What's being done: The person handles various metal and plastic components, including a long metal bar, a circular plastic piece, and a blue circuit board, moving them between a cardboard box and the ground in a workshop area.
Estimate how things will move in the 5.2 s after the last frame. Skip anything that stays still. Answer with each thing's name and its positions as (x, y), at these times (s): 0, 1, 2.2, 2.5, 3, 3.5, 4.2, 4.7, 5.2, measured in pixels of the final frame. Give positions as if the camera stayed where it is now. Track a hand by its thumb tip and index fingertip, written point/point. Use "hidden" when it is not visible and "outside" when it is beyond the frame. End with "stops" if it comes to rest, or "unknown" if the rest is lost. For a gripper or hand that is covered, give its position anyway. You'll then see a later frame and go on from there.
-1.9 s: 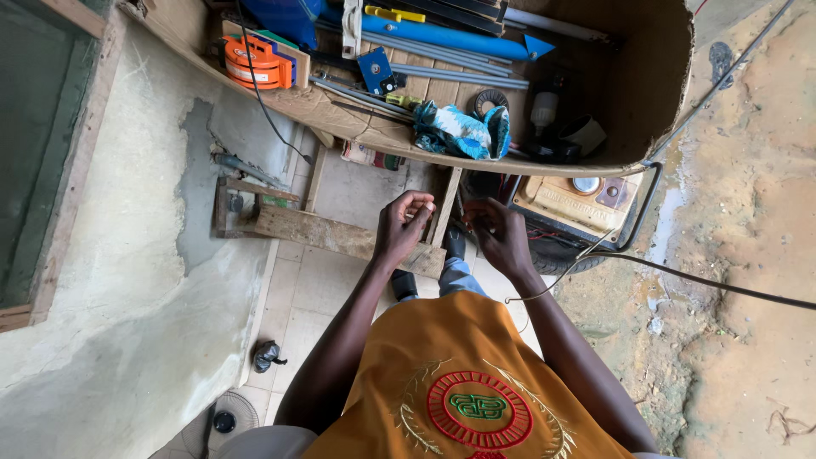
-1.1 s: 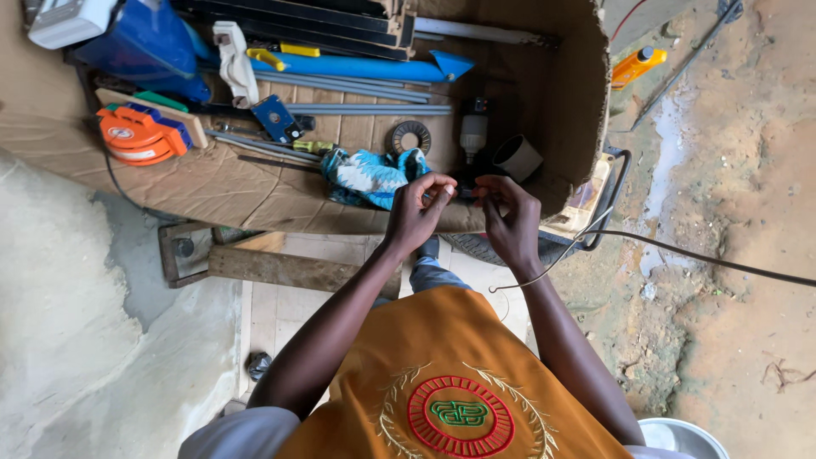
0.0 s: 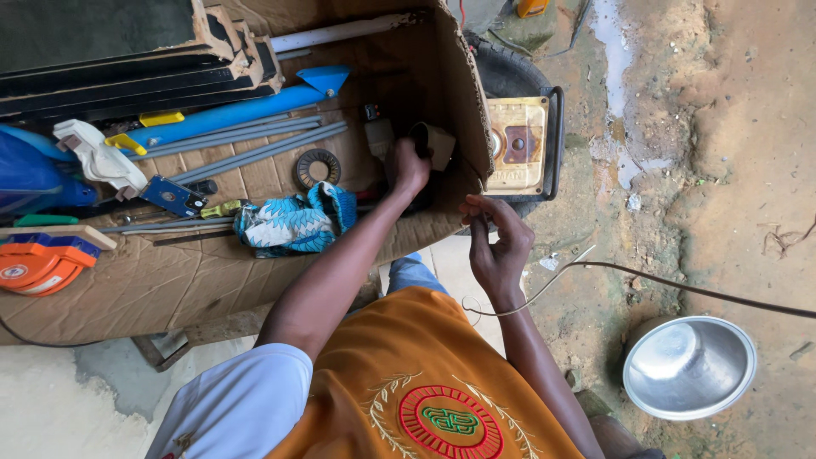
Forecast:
white round plastic fitting: (436, 145) (343, 214) (295, 453) outside outside outside outside outside outside
left hand: (428, 153)/(421, 153) (313, 249)/(322, 241) outside outside outside outside outside outside outside
right hand: (476, 211)/(469, 197) (326, 271)/(344, 187) outside outside outside outside outside outside outside

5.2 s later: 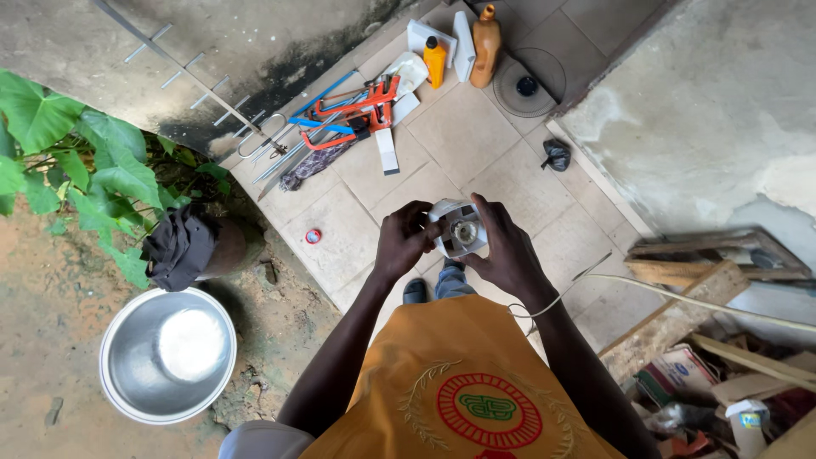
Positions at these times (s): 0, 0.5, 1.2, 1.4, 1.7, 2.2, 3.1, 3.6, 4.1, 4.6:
white round plastic fitting: (459, 228) (497, 149) (445, 78) (414, 48) (371, 21) (370, 10) (411, 104) (381, 120) (373, 114) (376, 115)
left hand: (441, 226)/(436, 213) (483, 153)/(468, 137) (441, 85)/(418, 76) (408, 63)/(390, 53) (370, 31)/(353, 27) (373, 22)/(351, 23) (387, 82)/(380, 95) (369, 105)/(366, 118) (361, 104)/(361, 117) (376, 76)/(373, 91)
right hand: (459, 259)/(476, 193) (495, 186)/(515, 111) (452, 106)/(453, 39) (426, 75)/(418, 6) (393, 46)/outside (385, 31)/outside (406, 104)/(422, 110) (379, 118)/(393, 122) (374, 119)/(384, 124) (410, 105)/(415, 105)

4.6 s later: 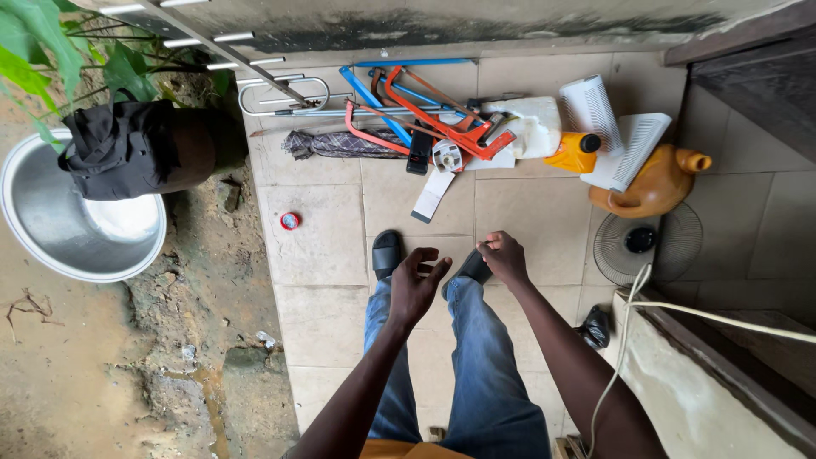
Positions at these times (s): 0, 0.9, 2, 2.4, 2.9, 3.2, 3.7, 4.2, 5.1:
left hand: (448, 261)/(435, 252) (538, 424)/(516, 386) outside outside outside outside outside outside outside
right hand: (479, 245)/(488, 238) (552, 381)/(552, 372) outside outside outside outside outside outside outside

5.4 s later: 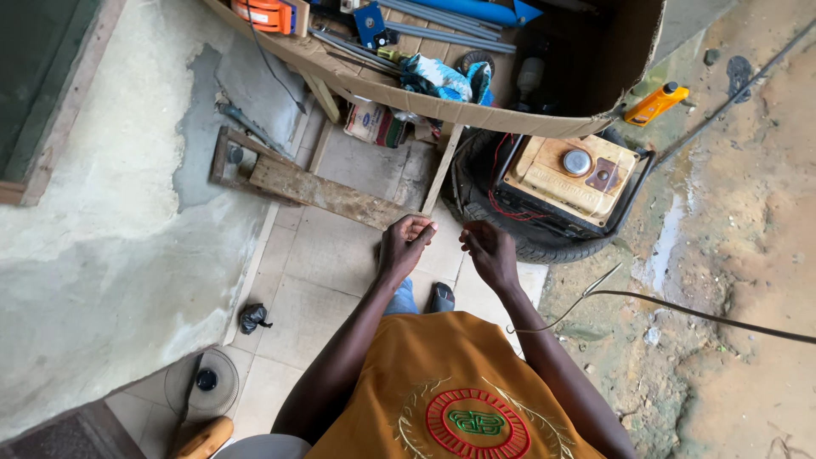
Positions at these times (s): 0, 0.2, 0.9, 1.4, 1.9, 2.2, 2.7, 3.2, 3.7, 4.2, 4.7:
long dark L-shaped board: hidden hidden hidden outside outside outside outside outside outside outside (337, 81)
left hand: (435, 225)/(430, 225) (441, 199)/(435, 201) (386, 116)/(386, 118) (418, 33)/(417, 35) outside outside outside outside outside (432, 5)/(417, 5) (356, 110)/(339, 95)
right hand: (466, 232)/(463, 228) (465, 211)/(465, 208) (411, 122)/(413, 119) outside outside outside outside outside outside outside (480, 74)/(474, 65)

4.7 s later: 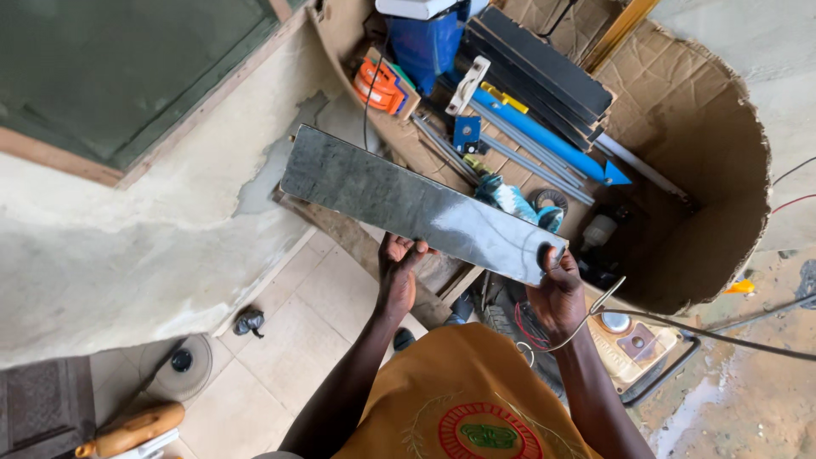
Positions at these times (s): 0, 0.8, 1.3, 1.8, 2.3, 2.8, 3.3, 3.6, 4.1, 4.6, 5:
long dark L-shaped board: (418, 207) (350, 335) (377, 432) outside outside outside outside outside outside outside outside
left hand: (425, 245)/(415, 219) (361, 352)/(350, 339) (402, 455)/(387, 440) outside outside outside outside outside outside outside outside
right hand: (551, 253)/(548, 241) (465, 339)/(464, 324) (485, 387)/(478, 373) (425, 436)/(413, 425) outside outside outside outside outside outside outside

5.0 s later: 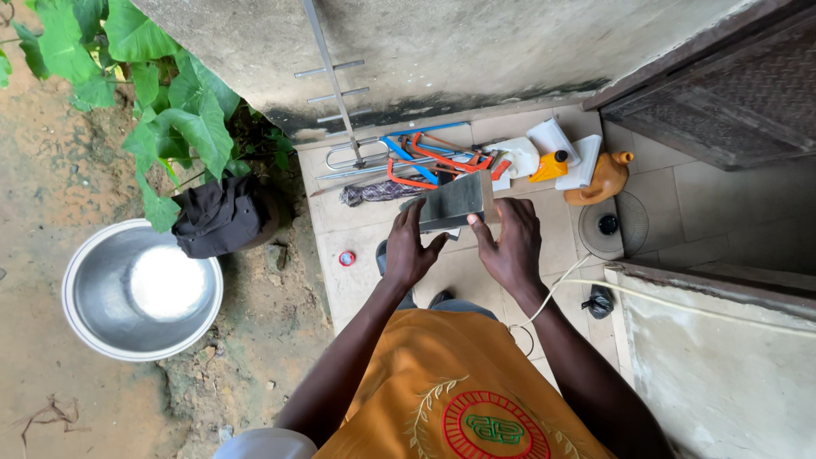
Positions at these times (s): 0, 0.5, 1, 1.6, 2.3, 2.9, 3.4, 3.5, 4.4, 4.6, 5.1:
long dark L-shaped board: (451, 204) (453, 176) (425, 185) (420, 172) stops
left hand: (445, 237)/(424, 198) (436, 232)/(419, 218) (454, 210)/(440, 206) (448, 201)/(436, 200) (464, 191)/(453, 187) (471, 195)/(460, 186) (448, 211)/(439, 199) (450, 215)/(441, 203) (578, 332)/(571, 308) (605, 360)/(599, 337) (676, 442)/(673, 420)
right hand: (470, 218)/(492, 210) (470, 175)/(484, 168) (450, 167)/(457, 167) (450, 150)/(455, 155) (462, 165)/(464, 160) (477, 188)/(474, 187) (471, 207)/(466, 201) (476, 217)/(472, 210) (611, 346)/(605, 335) (632, 382)/(628, 371) outside

